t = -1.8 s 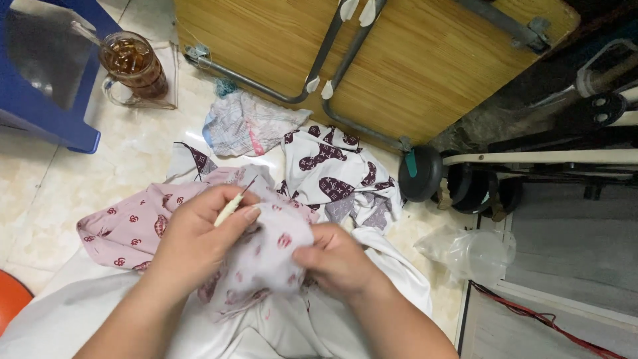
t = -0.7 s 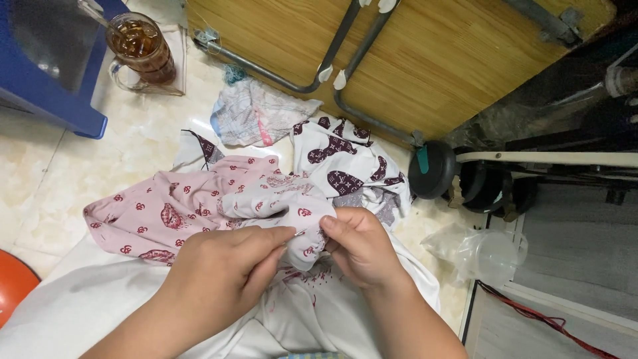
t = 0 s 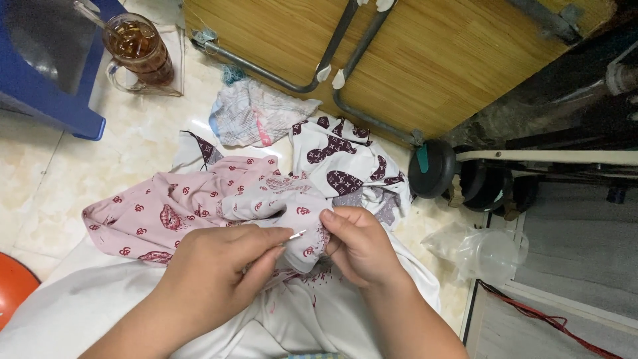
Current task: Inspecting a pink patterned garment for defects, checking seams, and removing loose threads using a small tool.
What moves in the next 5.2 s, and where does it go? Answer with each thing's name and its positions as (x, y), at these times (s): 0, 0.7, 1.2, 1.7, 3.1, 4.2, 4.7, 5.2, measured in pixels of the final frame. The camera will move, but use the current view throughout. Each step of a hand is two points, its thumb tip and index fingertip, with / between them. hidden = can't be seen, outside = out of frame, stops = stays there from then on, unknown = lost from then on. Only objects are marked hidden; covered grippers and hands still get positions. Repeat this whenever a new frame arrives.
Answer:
seam ripper with cream handle: (286, 239) (284, 239) (261, 226) (264, 222) (274, 239) (271, 239) (271, 238) (262, 239)
left hand: (279, 253)/(291, 235) (281, 251)/(291, 234) (276, 236)/(278, 210) (282, 229)/(279, 231) (273, 248)/(265, 249) (274, 244)/(268, 249) (276, 242)/(269, 248) (282, 245)/(279, 244)
right hand: (322, 216)/(311, 229) (322, 213)/(313, 229) (319, 215)/(304, 226) (305, 233)/(301, 235) (317, 220)/(304, 228) (316, 217)/(305, 225) (316, 217)/(304, 224) (312, 215)/(300, 221)

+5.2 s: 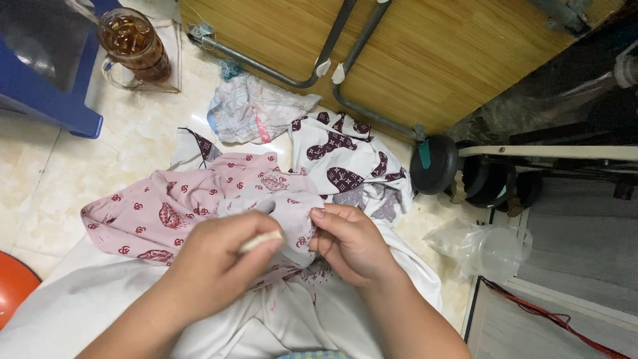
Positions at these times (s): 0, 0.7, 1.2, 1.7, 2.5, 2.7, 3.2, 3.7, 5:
seam ripper with cream handle: (262, 239) (253, 228) (258, 223) (282, 235) (259, 239) (259, 242) (271, 240) stops
left hand: (282, 246)/(279, 244) (276, 237)/(270, 240) (278, 235)/(271, 226) (278, 246)/(291, 226) (274, 240)/(288, 222) (275, 242)/(288, 227) stops
right hand: (313, 214)/(301, 220) (308, 243)/(299, 235) (314, 232)/(311, 236) (316, 230)/(311, 228) (309, 235)/(305, 236) (311, 233)/(306, 233) (310, 232)/(308, 238) (314, 228)/(308, 231) (313, 228)/(306, 228)

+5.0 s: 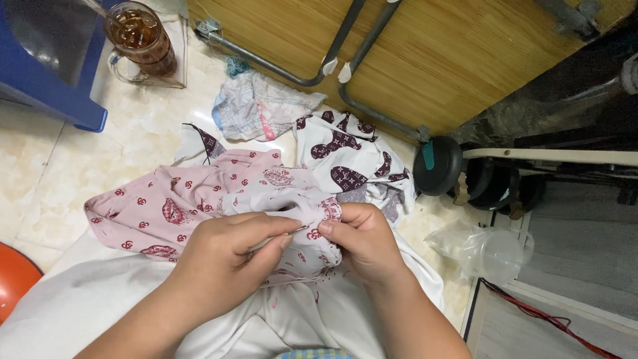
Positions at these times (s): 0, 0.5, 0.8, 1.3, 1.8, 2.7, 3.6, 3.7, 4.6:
seam ripper with cream handle: (276, 237) (275, 238) (266, 240) (274, 238) (259, 235) (253, 232) (264, 241) (248, 235) (274, 239)

